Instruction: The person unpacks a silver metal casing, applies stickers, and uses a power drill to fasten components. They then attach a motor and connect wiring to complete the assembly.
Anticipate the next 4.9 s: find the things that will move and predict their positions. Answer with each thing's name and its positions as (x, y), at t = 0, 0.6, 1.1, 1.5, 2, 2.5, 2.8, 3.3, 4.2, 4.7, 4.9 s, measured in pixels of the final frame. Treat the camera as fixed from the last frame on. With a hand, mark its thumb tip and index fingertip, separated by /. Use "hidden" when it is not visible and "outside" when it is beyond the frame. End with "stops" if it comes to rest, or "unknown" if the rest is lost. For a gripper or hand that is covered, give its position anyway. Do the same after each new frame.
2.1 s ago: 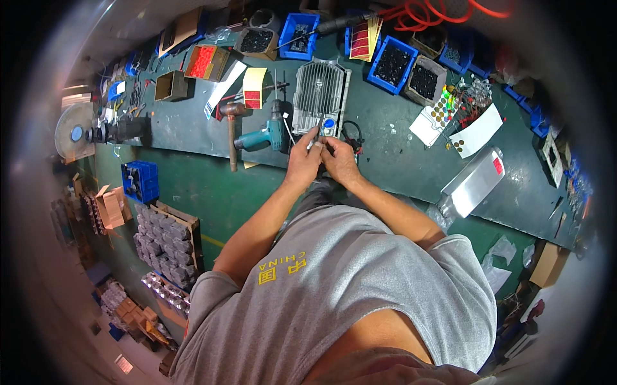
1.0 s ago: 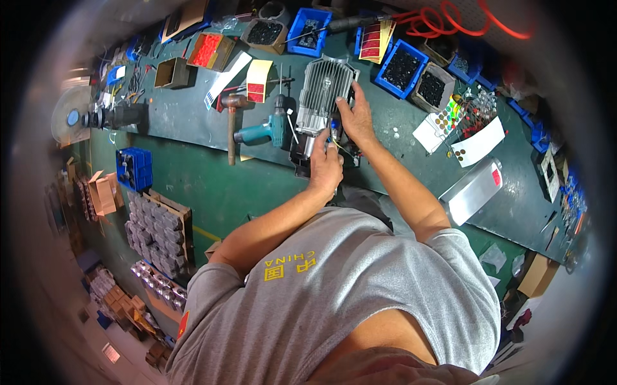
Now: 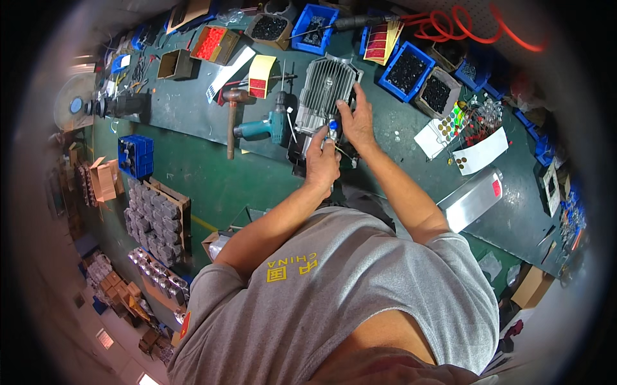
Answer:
small silver wrench: (326, 139) (321, 138) (241, 125) (205, 122) (212, 112) stops
left hand: (331, 141)/(328, 129) (327, 139)/(327, 131) (309, 119)/(314, 119) (211, 119)/(207, 120) (216, 113)/(215, 111) (238, 127)/(239, 127) (262, 151)/(262, 150) (265, 159)/(265, 157) (272, 140)/(272, 139) (278, 137)/(280, 136) (310, 134)/(315, 126)
right hand: (340, 103)/(357, 84) (339, 103)/(357, 85) (344, 102)/(359, 86) (382, 163)/(388, 156) (368, 217)/(372, 215) (388, 184)/(391, 182) (422, 169)/(423, 167) (448, 164)/(451, 160) (362, 147)/(367, 143) (352, 156)/(361, 154) (351, 157)/(360, 151)

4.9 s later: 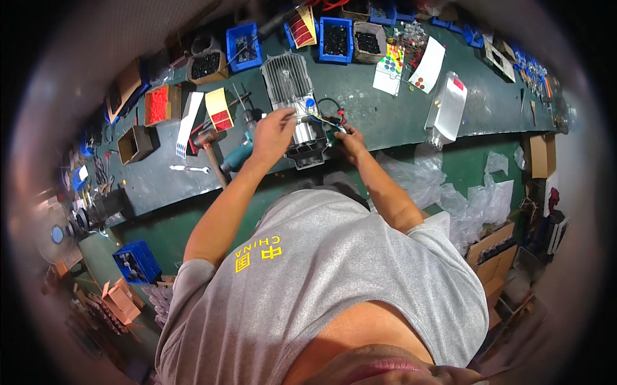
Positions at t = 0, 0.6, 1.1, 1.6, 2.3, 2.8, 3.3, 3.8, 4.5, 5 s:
black control module with wires: (336, 133) (363, 133) (367, 125) (367, 116) (355, 112) (351, 114) (342, 117) (342, 119) (329, 107) (308, 126)
left hand: (295, 121)/(295, 113) (351, 115)/(346, 106) (338, 111)/(338, 108) (342, 115)/(344, 108) (343, 110)/(345, 102) (338, 112)/(337, 105) (337, 118)/(328, 115) (328, 116)/(322, 115) (261, 116)/(266, 120) (296, 120)/(303, 123)
right hand: (334, 133)/(337, 126) (355, 132)/(359, 120) (365, 110)/(354, 114) (368, 91)/(351, 98) (358, 89)/(345, 101) (355, 91)/(348, 106) (352, 95)/(342, 104) (350, 104)/(352, 102) (329, 118)/(328, 94) (324, 125)/(319, 112)

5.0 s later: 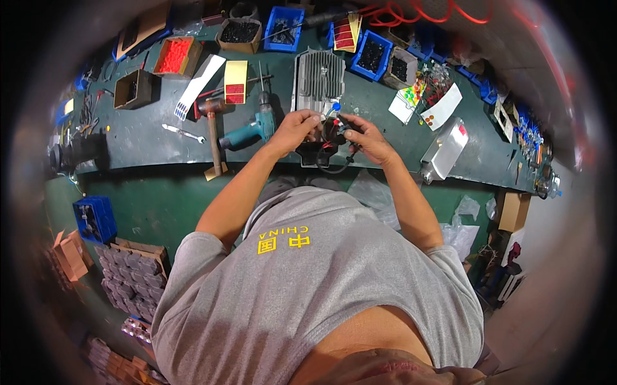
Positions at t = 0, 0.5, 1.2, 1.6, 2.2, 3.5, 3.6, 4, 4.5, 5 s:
black control module with wires: (338, 130) (340, 131) (340, 129) (340, 129) (338, 131) (314, 124) (315, 123) (317, 126) (317, 132) (319, 134)
left hand: (318, 118)/(322, 122) (331, 133)/(330, 131) (330, 131)/(329, 130) (329, 132)/(328, 128) (324, 131)/(337, 119) (306, 141)/(311, 121) (307, 139)/(311, 120) (307, 140)/(311, 121) (309, 144)/(314, 124) (309, 147)/(316, 128)
right hand: (346, 132)/(340, 118) (343, 132)/(338, 118) (341, 132)/(337, 116) (339, 132)/(336, 118) (337, 132)/(332, 122) (342, 135)/(331, 130) (340, 135)/(326, 132) (340, 129)/(333, 132) (332, 133)/(336, 138) (332, 136)/(333, 138)

